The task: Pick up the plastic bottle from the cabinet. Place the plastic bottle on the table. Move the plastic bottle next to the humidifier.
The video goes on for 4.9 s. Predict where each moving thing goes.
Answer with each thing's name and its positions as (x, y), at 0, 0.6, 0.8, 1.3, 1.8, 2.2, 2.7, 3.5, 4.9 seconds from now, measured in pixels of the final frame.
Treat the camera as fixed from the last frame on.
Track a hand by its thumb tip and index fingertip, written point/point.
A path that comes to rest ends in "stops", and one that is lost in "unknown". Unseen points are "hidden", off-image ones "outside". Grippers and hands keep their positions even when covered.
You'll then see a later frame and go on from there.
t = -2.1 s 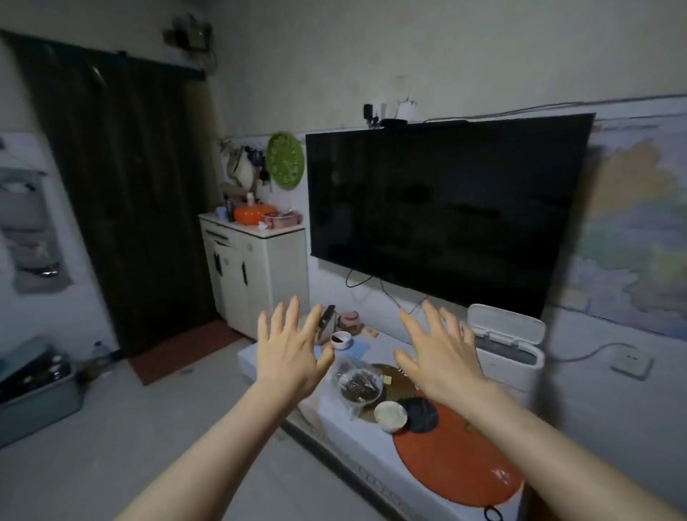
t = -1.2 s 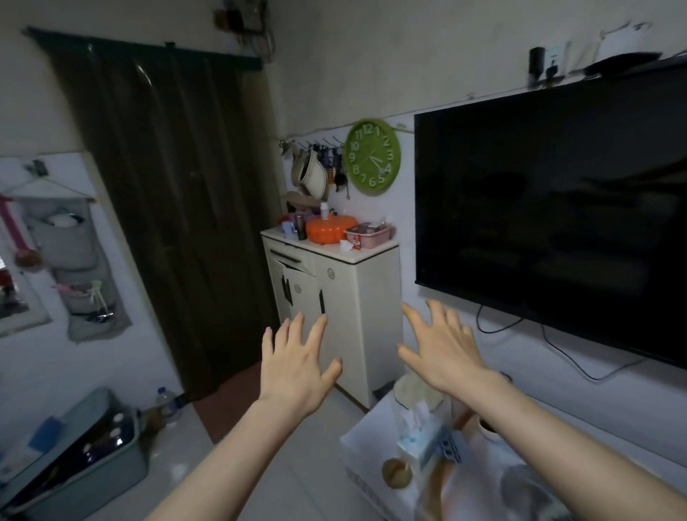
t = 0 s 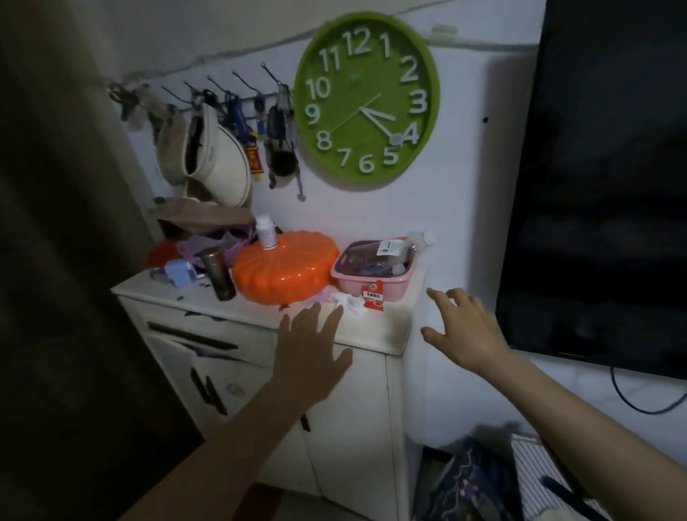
clear plastic bottle with blue label: (376, 270) (376, 270) (372, 270) (372, 271) (374, 260) (431, 295) outside hidden hidden
small white bottle cap: (399, 270) (399, 270) (399, 270) (398, 269) (404, 259) (461, 301) outside hidden hidden
left hand: (353, 350)/(338, 312) (361, 263)/(365, 249) (365, 268)/(370, 258) (365, 271)/(374, 257) (370, 265)/(378, 240) (419, 310)/(433, 280) outside unknown
right hand: (420, 323)/(430, 284) (394, 264)/(399, 249) (392, 264)/(397, 256) (393, 262)/(397, 263) (398, 257)/(402, 253) (471, 328)/(497, 309) outside unknown

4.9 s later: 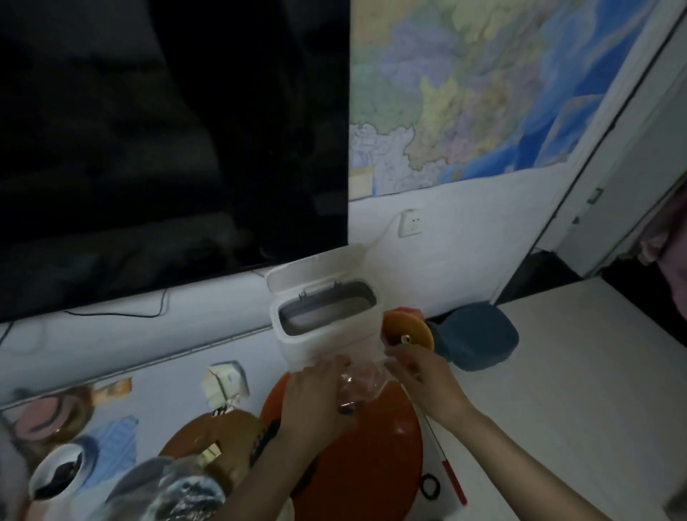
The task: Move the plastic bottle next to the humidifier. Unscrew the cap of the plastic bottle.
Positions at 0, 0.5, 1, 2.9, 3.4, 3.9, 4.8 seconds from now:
clear plastic bottle with blue label: (354, 385) (342, 345) (362, 317) (352, 456) (361, 451) (355, 454) (353, 463)
small white bottle cap: (391, 365) (372, 315) (386, 289) hidden (381, 402) stops
left hand: (358, 412)/(352, 353) (363, 367)/(340, 319) (382, 340)/(359, 290) (366, 479)/(346, 453) (376, 474)/(354, 439) (365, 460)/(341, 435) (339, 443)/(323, 433)
right hand: (384, 362)/(380, 351) (370, 312)/(363, 313) (390, 286)/(382, 285) (380, 400)/(379, 399) (387, 403)/(386, 397) (355, 438)/(348, 422) (340, 437)/(338, 420)

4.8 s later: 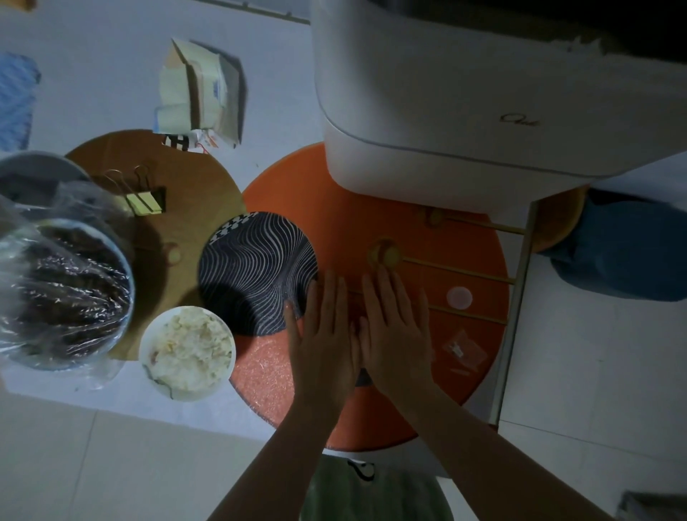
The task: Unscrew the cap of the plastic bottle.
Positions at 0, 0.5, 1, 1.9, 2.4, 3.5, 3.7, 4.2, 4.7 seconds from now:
left hand: (353, 317)/(336, 283) (357, 328)/(342, 284) (358, 326)/(343, 283) (335, 333)/(322, 292) (345, 334)/(326, 297) (351, 333)/(328, 293) (341, 324)/(323, 288) (362, 330)/(347, 288) (355, 316)/(347, 278)
right hand: (360, 311)/(371, 279) (358, 316)/(368, 280) (359, 313)/(367, 278) (339, 307)/(346, 270) (343, 304)/(351, 270) (364, 296)/(370, 262) (355, 322)/(366, 289) (358, 320)/(367, 292) (356, 310)/(365, 289)

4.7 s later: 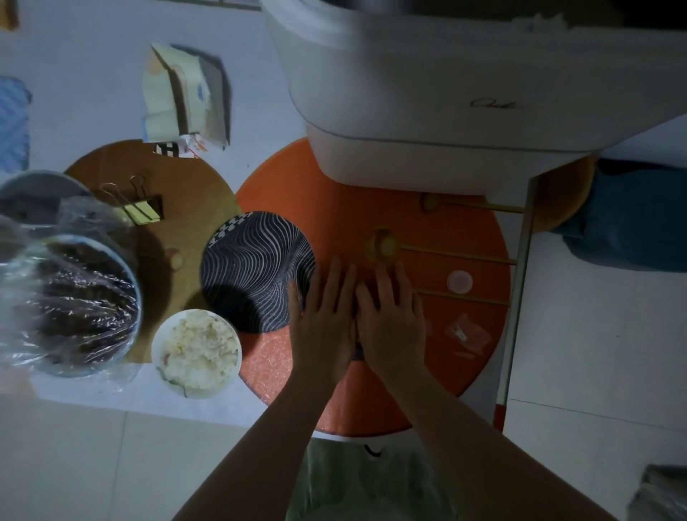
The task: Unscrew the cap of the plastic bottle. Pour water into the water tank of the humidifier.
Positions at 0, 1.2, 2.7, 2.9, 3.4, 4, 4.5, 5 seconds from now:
left hand: (355, 309)/(346, 272) (367, 374)/(362, 307) unknown
right hand: (356, 304)/(364, 283) (460, 288)/(459, 278) unknown

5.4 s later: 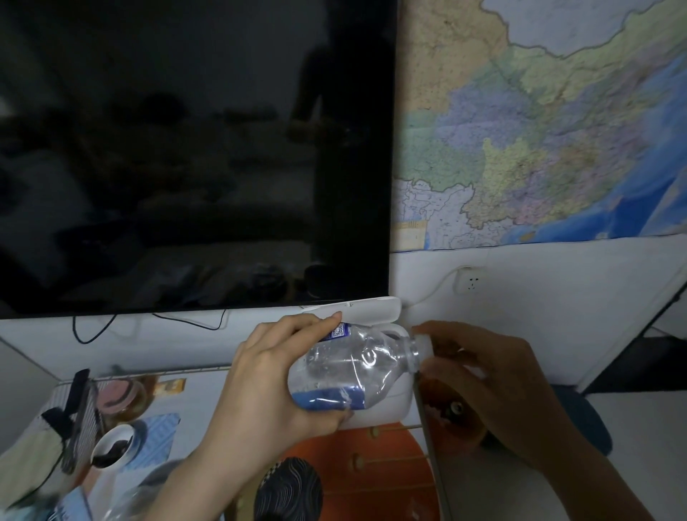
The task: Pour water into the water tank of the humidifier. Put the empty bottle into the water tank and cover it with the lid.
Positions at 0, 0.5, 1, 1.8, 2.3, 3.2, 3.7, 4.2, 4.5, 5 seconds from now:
clear plastic bottle with blue label: (337, 368) (327, 366) (330, 367) (332, 368) (335, 372) (338, 369) (347, 366) (351, 352) (349, 366) (356, 363)
small white bottle cap: (423, 350) (421, 349) (413, 350) (416, 354) (413, 353) (405, 347) (397, 347) (366, 343) (359, 361) (357, 354)
left hand: (351, 417)/(345, 314) (341, 419)/(339, 318) (345, 415)/(343, 316) (347, 416)/(346, 315) (348, 416)/(343, 322) (355, 410)/(337, 323) (355, 408)/(339, 327) (326, 413)/(308, 364) (325, 423)/(310, 379) (326, 420)/(315, 376)
right hand: (431, 354)/(411, 330) (422, 356)/(414, 318) (424, 351)/(409, 321) (429, 361)/(409, 320) (417, 364)/(399, 337) (409, 354)/(403, 365) (392, 352)/(390, 351) (372, 348)/(364, 338) (360, 357)/(358, 355) (370, 351)/(367, 344)

